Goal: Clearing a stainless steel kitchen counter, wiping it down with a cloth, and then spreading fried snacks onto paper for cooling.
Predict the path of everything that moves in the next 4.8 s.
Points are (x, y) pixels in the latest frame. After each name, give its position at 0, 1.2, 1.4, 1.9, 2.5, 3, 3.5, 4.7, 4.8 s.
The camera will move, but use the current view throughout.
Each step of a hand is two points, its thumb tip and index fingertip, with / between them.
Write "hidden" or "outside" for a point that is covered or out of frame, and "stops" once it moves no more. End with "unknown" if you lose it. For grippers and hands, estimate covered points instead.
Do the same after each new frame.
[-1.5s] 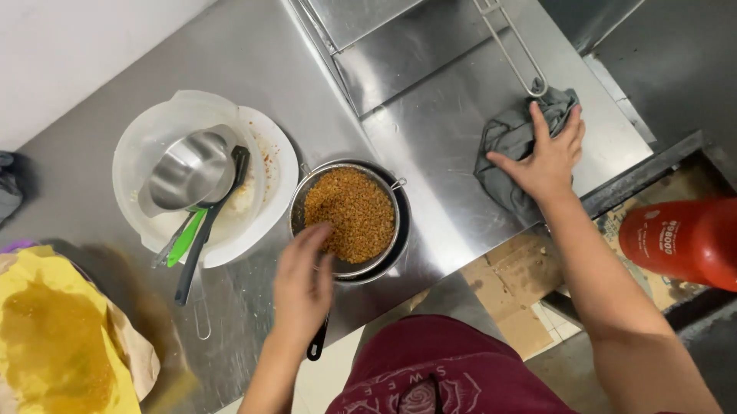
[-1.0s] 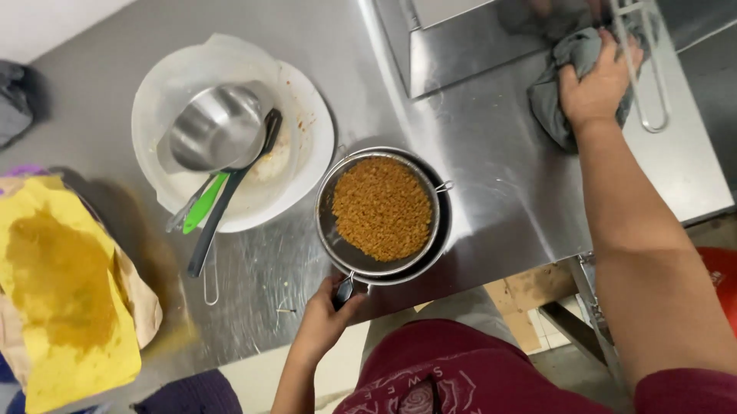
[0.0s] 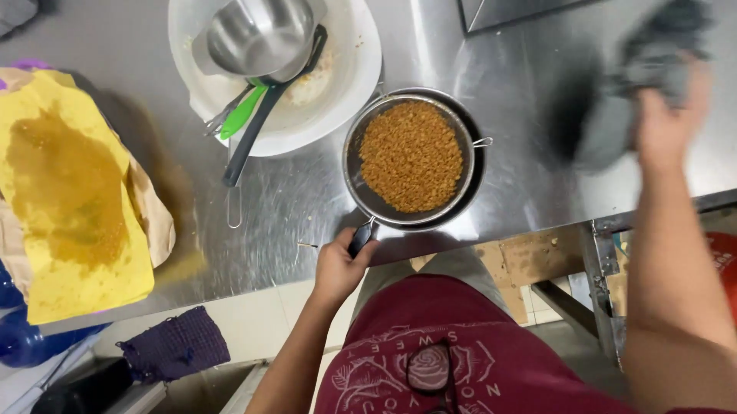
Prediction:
dark grey wiping cloth: (639, 80) (503, 176) (496, 195) hidden hidden (461, 195) stops
mesh strainer with black handle: (408, 159) (153, 238) outside outside outside (12, 210) outside (168, 93) (179, 100)
pile of golden fried snacks: (410, 156) (201, 169) (16, 262) (32, 220) (71, 214) stops
left hand: (374, 245)/(365, 238) (231, 334)/(226, 298) (103, 337)/(100, 338) (61, 298)/(65, 298) (45, 266)/(20, 249) (62, 260)/(50, 233) (33, 264)/(17, 225) (192, 94)/(217, 87) (185, 89)/(210, 74)
right hand: (640, 83)/(675, 48) (482, 163)/(506, 127) (507, 164)/(519, 153) (401, 256)/(416, 255) (336, 266)/(335, 259) (357, 259)/(362, 253) (346, 263)/(351, 264) (392, 341)/(411, 346) (396, 336)/(415, 338)

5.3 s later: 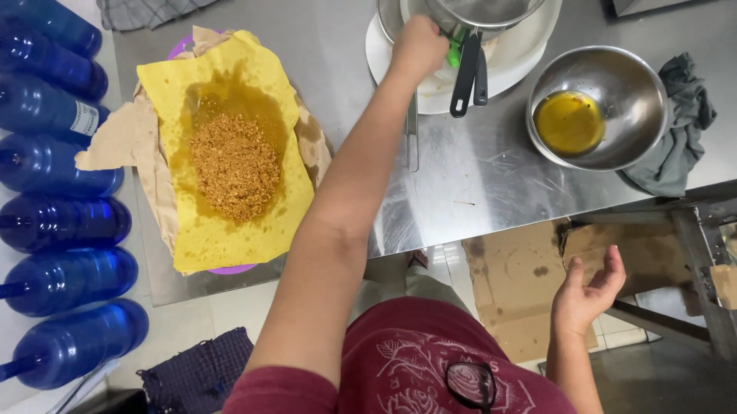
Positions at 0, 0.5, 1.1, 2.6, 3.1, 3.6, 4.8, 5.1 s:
mesh strainer with black handle: (489, 9) (489, 9) (483, 5) (393, 36) stops
large white plate: (461, 69) (461, 69) (461, 69) (461, 69) (461, 69) (437, 65) (414, 108) (420, 105)
translucent plastic bowl: (489, 32) (497, 30) (480, 32) (480, 32) (480, 32) (464, 24) (408, 58) (422, 49)
small steel saucepan with grey handle: (481, 16) (485, 15) (481, 11) (481, 11) (481, 11) (469, 7) (396, 43) (409, 36)
long-handled wire skimmer: (390, 21) (390, 21) (390, 21) (390, 21) (390, 21) (386, 5) (350, 96) (366, 94)
green plastic utensil: (455, 54) (455, 54) (455, 54) (455, 54) (455, 54) (425, 54) (457, 72) (469, 59)
left hand: (432, 47)/(431, 42) (428, 20)/(432, 19) (473, 83)/(450, 83) (384, 143)/(374, 131) (401, 104)/(404, 105) (380, 87)/(378, 94) (389, 167)/(380, 161) (420, 162)/(400, 154)
right hand: (580, 262)/(613, 251) (572, 255)/(603, 243) (556, 248)/(586, 235) (629, 160)/(642, 160) (650, 154)/(668, 156) (561, 201)/(578, 192) (482, 169)/(488, 157) (442, 178)/(446, 162)

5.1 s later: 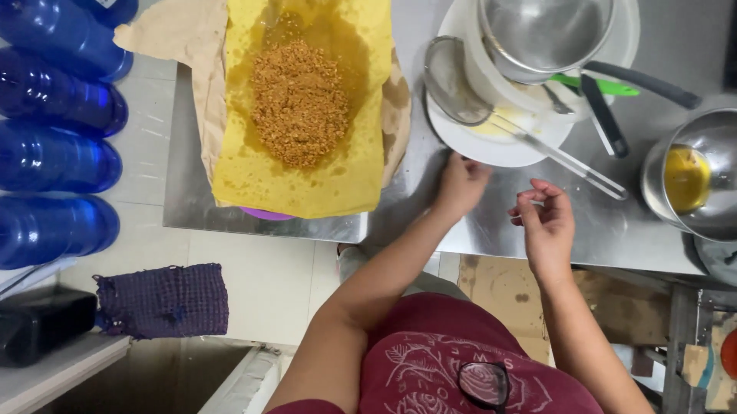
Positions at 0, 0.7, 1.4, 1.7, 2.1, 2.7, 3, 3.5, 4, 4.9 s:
pile of golden fried snacks: (299, 103) (299, 103) (290, 99) (292, 80) (291, 98) (285, 89) (296, 70) (292, 82) (290, 77) (294, 73)
oil-stained yellow paper: (304, 103) (304, 103) (296, 98) (308, 84) (298, 94) (295, 78) (298, 64) (299, 98) (292, 88) (288, 92)
torn brown paper: (198, 52) (198, 52) (198, 52) (209, 79) (165, 55) stops
large white plate: (512, 113) (516, 98) stops
translucent plastic bowl: (547, 55) (532, 42) stops
green plastic utensil: (599, 86) (600, 45) stops
left hand: (489, 170)/(467, 154) (251, 172)/(258, 155) (245, 141)/(226, 105) (310, 140)/(320, 112) (246, 133)/(245, 102) (216, 92)/(188, 55) (204, 42)/outside (225, 160)/(202, 129) (229, 104)/(209, 59) (212, 132)/(202, 92)
right hand: (525, 199)/(534, 184) (415, 192)/(422, 179) (348, 160)/(359, 126) (353, 167)/(369, 138) (356, 167)/(367, 143) (373, 120)/(378, 116) (380, 86)/(386, 81) (375, 150)/(378, 148) (360, 130)/(358, 115) (356, 151)/(361, 138)

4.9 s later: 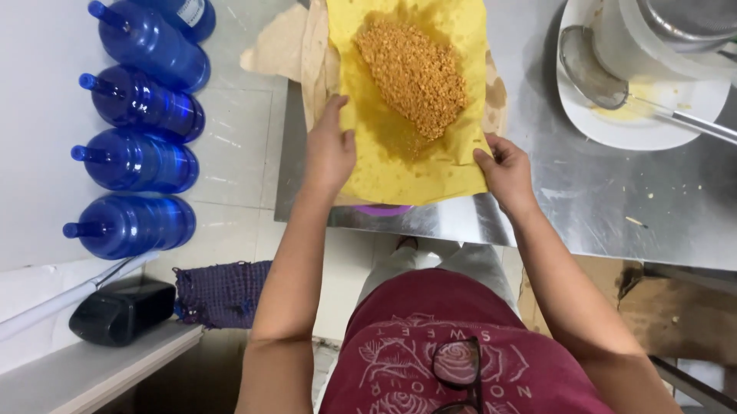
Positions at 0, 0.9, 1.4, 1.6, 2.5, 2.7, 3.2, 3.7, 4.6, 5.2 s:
dark grey wiping cloth: hidden hidden outside outside outside outside outside outside (695, 221) (648, 203)
oil-stained yellow paper: (411, 94) (405, 99) (402, 76) (401, 87) (395, 95) stops
left hand: (350, 133)/(345, 97) (348, 159)/(329, 126) (354, 118)/(339, 72) (339, 129)/(331, 90) (590, 233)/(604, 212) (616, 254)/(628, 231) (599, 240)/(612, 222) (629, 263)/(634, 247) (637, 192)/(650, 170) (684, 2)/outside
right hand: (474, 150)/(477, 137) (469, 139)/(469, 126) (475, 162)/(484, 140) (481, 178)/(493, 151) outside outside outside outside (644, 238)/(674, 212) outside

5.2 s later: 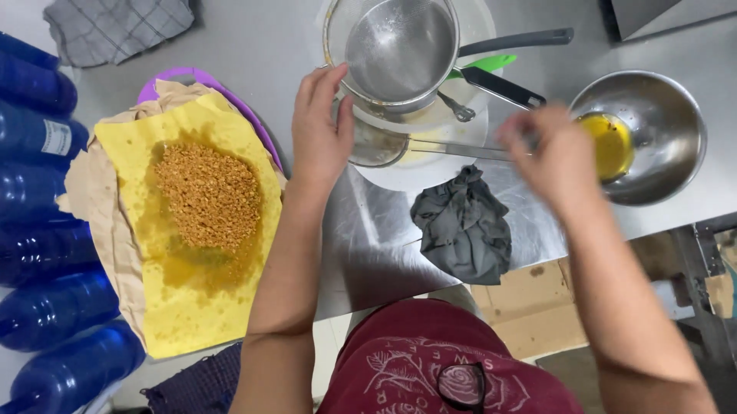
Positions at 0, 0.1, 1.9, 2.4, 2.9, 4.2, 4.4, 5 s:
pile of golden fried snacks: (208, 195) (208, 195) (208, 195) (208, 195) (208, 195) (208, 195) (208, 195) (203, 217)
small knife with dark green handle: hidden hidden hidden (579, 53) hidden (161, 183) (161, 178) (176, 254)
left hand: (346, 97)/(346, 68) (350, 110)/(350, 80) (307, 311)/(307, 292) (270, 326)/(269, 306) (190, 323)/(193, 304) (137, 207)/(146, 198) (138, 198)/(146, 189) (156, 255)/(170, 249)
right hand: (498, 138)/(504, 128) (518, 72)/(512, 56) unknown

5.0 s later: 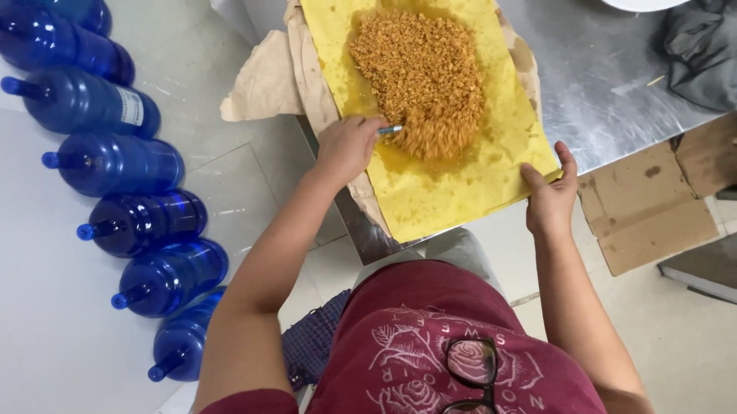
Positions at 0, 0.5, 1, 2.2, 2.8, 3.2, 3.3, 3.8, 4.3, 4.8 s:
small knife with dark green handle: (397, 129) (383, 75) (425, 153) (387, 73) (375, 130) (408, 135) (435, 148) (393, 140) (355, 103) (412, 112)
left hand: (376, 132)/(387, 126) (360, 88)/(367, 86) (382, 159)/(391, 151) (371, 90)/(373, 85) (356, 148)/(360, 138) (380, 152)/(390, 139) (401, 157)/(411, 146) (365, 157)/(370, 146) (338, 135)/(342, 123) (386, 128)/(392, 119)
right hand: (528, 165)/(558, 144) (509, 172)/(549, 145) stops

